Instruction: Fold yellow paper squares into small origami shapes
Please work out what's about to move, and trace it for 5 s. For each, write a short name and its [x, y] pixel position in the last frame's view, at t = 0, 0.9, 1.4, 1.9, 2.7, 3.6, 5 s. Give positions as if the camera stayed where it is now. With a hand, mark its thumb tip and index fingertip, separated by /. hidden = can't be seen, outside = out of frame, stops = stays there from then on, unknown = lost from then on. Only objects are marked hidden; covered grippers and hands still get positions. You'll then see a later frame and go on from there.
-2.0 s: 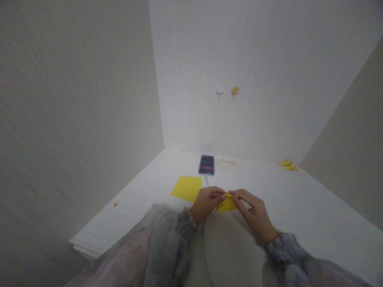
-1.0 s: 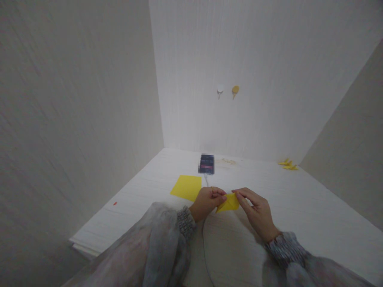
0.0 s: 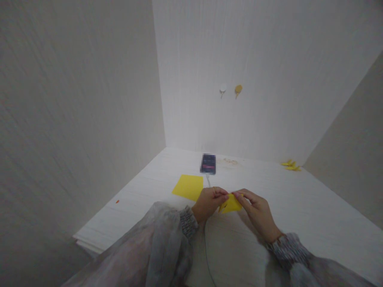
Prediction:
folded yellow paper: [231, 203] [231, 203] [229, 205] [229, 205] [232, 201] [223, 196] [226, 198]
right hand: [237, 195]/[230, 196] [236, 194]/[229, 197] [233, 198]/[226, 198] [231, 198]/[225, 198] [236, 193]/[231, 190] [227, 200]/[221, 193] [231, 196]/[230, 201]

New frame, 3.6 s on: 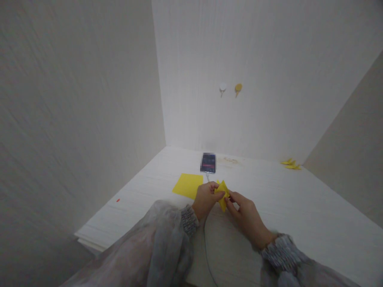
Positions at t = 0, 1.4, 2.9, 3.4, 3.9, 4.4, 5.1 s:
folded yellow paper: [223, 195] [226, 197] [226, 203] [224, 199] [226, 197] [228, 197] [226, 204]
left hand: [224, 192]/[222, 191] [233, 199]/[231, 197] [234, 209]/[231, 208] [229, 202]/[226, 203] [226, 200]/[226, 200] [228, 200]/[228, 203] [235, 207]/[232, 209]
right hand: [227, 199]/[221, 192] [231, 195]/[230, 199] [232, 195]/[227, 197] [232, 195]/[226, 196] [233, 194]/[229, 197] [238, 188]/[233, 189] [234, 194]/[231, 202]

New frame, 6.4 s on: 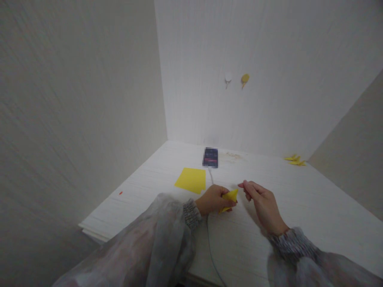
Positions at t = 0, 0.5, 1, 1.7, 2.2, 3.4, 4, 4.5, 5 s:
left hand: [239, 205]/[234, 205] [239, 203]/[233, 203] [239, 205]/[235, 203] [239, 202]/[228, 188] [237, 198]/[230, 188] [238, 200]/[229, 189] [237, 191]/[230, 187] [239, 201]/[228, 187] [238, 202]/[227, 189]
right hand: [244, 184]/[238, 188] [237, 189]/[232, 196] [236, 191]/[234, 198] [234, 191]/[235, 197] [234, 191]/[236, 197] [235, 190]/[235, 194] [237, 188]/[240, 195] [239, 188]/[234, 188] [241, 188]/[237, 190]

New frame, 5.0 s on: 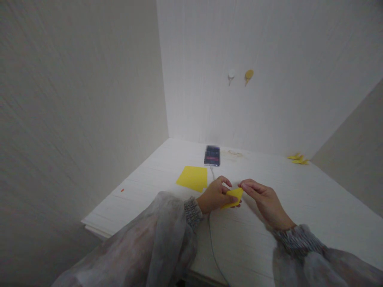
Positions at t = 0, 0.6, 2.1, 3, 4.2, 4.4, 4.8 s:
folded yellow paper: [234, 197] [236, 194] [235, 200] [242, 198] [233, 198] [229, 196] [233, 202]
right hand: [243, 186]/[240, 188] [243, 183]/[242, 187] [238, 190]/[237, 196] [245, 188]/[249, 196] [241, 190]/[244, 200] [250, 187]/[250, 192] [240, 196]/[244, 205]

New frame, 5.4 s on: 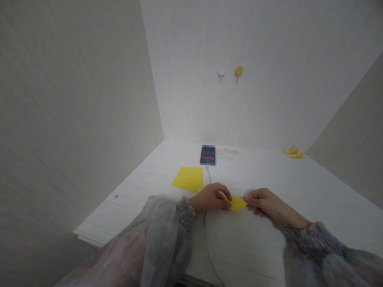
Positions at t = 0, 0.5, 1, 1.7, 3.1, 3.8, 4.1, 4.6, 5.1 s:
left hand: [232, 208]/[231, 199] [231, 203]/[235, 202] [231, 205]/[232, 206] [230, 205]/[233, 206] [227, 208]/[230, 206] [230, 209]/[228, 208] [230, 208]/[228, 208] [229, 205]/[227, 206] [229, 203]/[226, 205]
right hand: [242, 197]/[249, 207] [241, 199]/[249, 207] [242, 201]/[252, 207] [237, 214]/[234, 212] [237, 208]/[234, 211] [238, 204]/[237, 209] [239, 205]/[239, 210] [238, 203]/[237, 207] [238, 203]/[237, 207]

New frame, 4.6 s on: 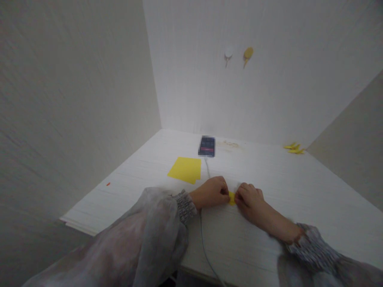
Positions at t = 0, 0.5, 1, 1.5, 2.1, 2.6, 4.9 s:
left hand: [228, 198]/[227, 199] [229, 196]/[226, 198] [228, 196]/[227, 195] [227, 195]/[229, 194] [226, 198]/[231, 196] [224, 201]/[231, 194] [235, 197]/[237, 198]
right hand: [238, 196]/[236, 200] [237, 196]/[236, 200] [239, 197]/[236, 200] [243, 203]/[231, 203] [249, 207]/[235, 207] [250, 207]/[235, 208] [243, 201]/[237, 204]

